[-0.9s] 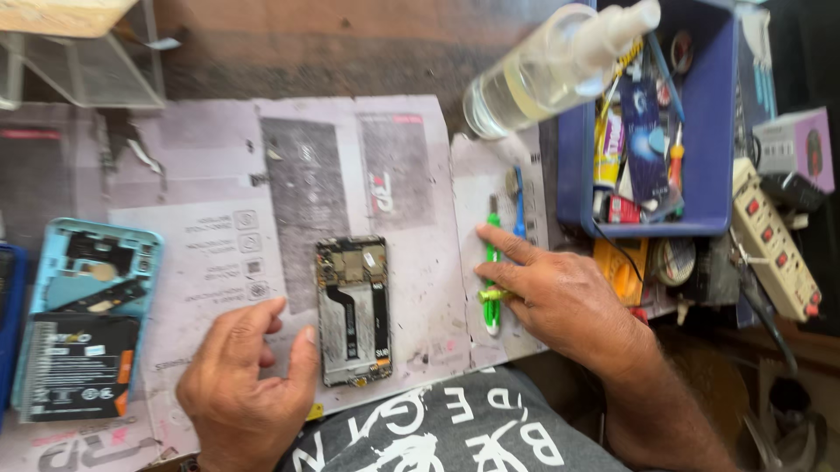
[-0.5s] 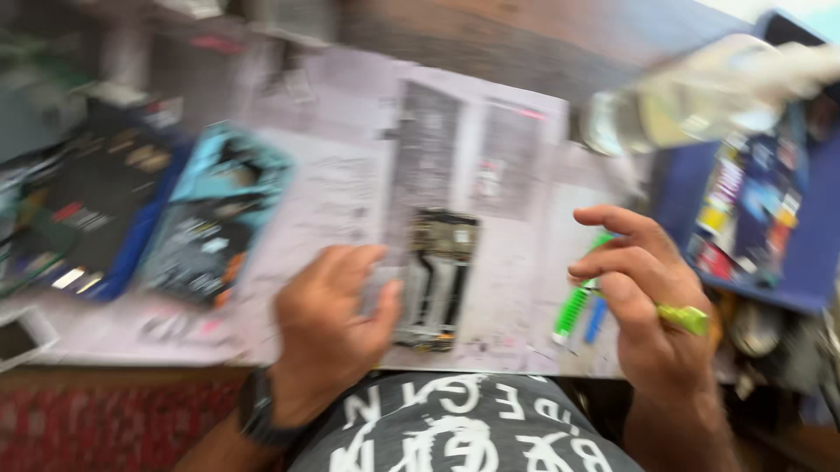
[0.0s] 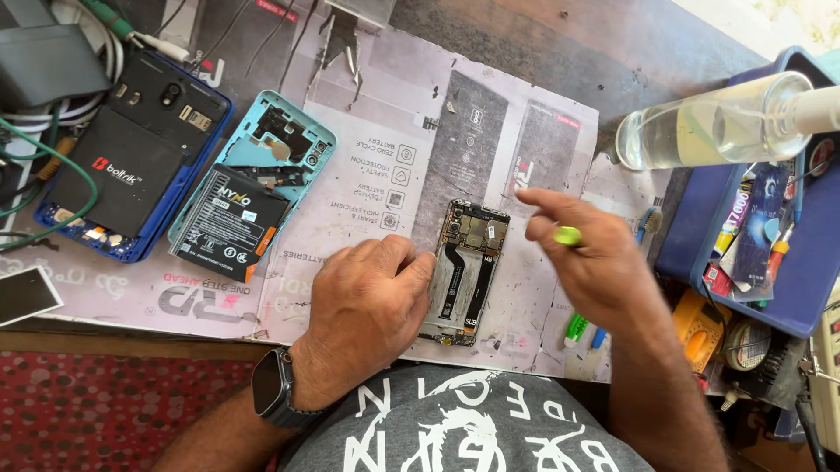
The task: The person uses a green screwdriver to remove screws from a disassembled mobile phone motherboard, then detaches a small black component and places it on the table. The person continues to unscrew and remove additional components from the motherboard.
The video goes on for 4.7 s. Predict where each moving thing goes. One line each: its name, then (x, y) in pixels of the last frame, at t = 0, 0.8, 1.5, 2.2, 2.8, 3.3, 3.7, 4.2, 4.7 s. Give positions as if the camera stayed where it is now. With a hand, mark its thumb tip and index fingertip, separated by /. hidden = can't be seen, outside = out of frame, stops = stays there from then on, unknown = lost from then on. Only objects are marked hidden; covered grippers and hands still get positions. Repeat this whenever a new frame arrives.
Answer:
lime green precision screwdriver: (562, 235) (622, 223) (349, 124) (309, 148) (451, 178) (307, 153) (303, 153) (393, 157) (557, 165)
left hand: (420, 287)/(428, 261) (425, 297)/(423, 284) (419, 300)/(419, 279) (414, 297)/(416, 271) (397, 270)/(380, 279) (418, 288)/(406, 287) (415, 289)/(401, 285) (426, 284)/(410, 287) (452, 235)/(444, 231)
right hand: (533, 221)/(521, 199) (606, 217)/(594, 217) (363, 131)/(372, 82) (321, 156)/(307, 105) (469, 181)/(494, 137) (309, 160)/(306, 112) (309, 159)/(305, 113) (407, 164)/(423, 114) (566, 164)/(595, 137)

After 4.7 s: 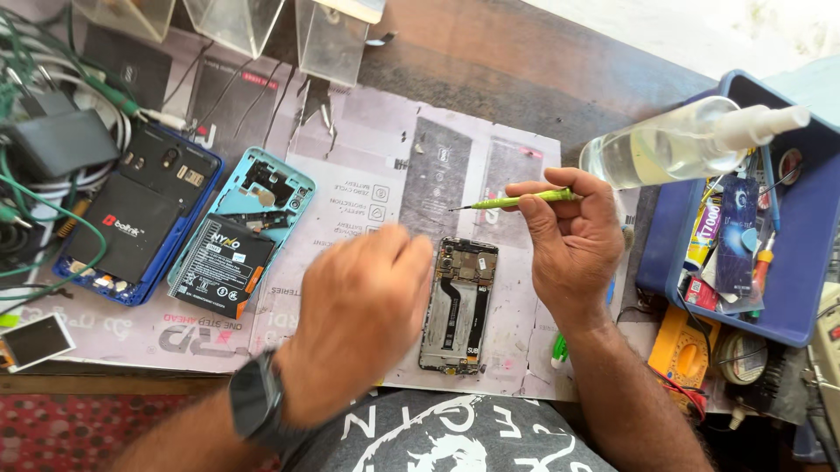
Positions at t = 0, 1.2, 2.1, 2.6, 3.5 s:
lime green precision screwdriver: (520, 201) (549, 207) (545, 217) (541, 222) (569, 245)
left hand: (426, 271)/(416, 268) (460, 215)/(449, 209) (468, 226)/(457, 219) (466, 222)/(456, 222) (443, 237)/(455, 206)
right hand: (528, 199)/(549, 173) (566, 207)/(590, 188) (567, 220)/(591, 201) (559, 226)/(589, 206) (582, 255)/(625, 237)

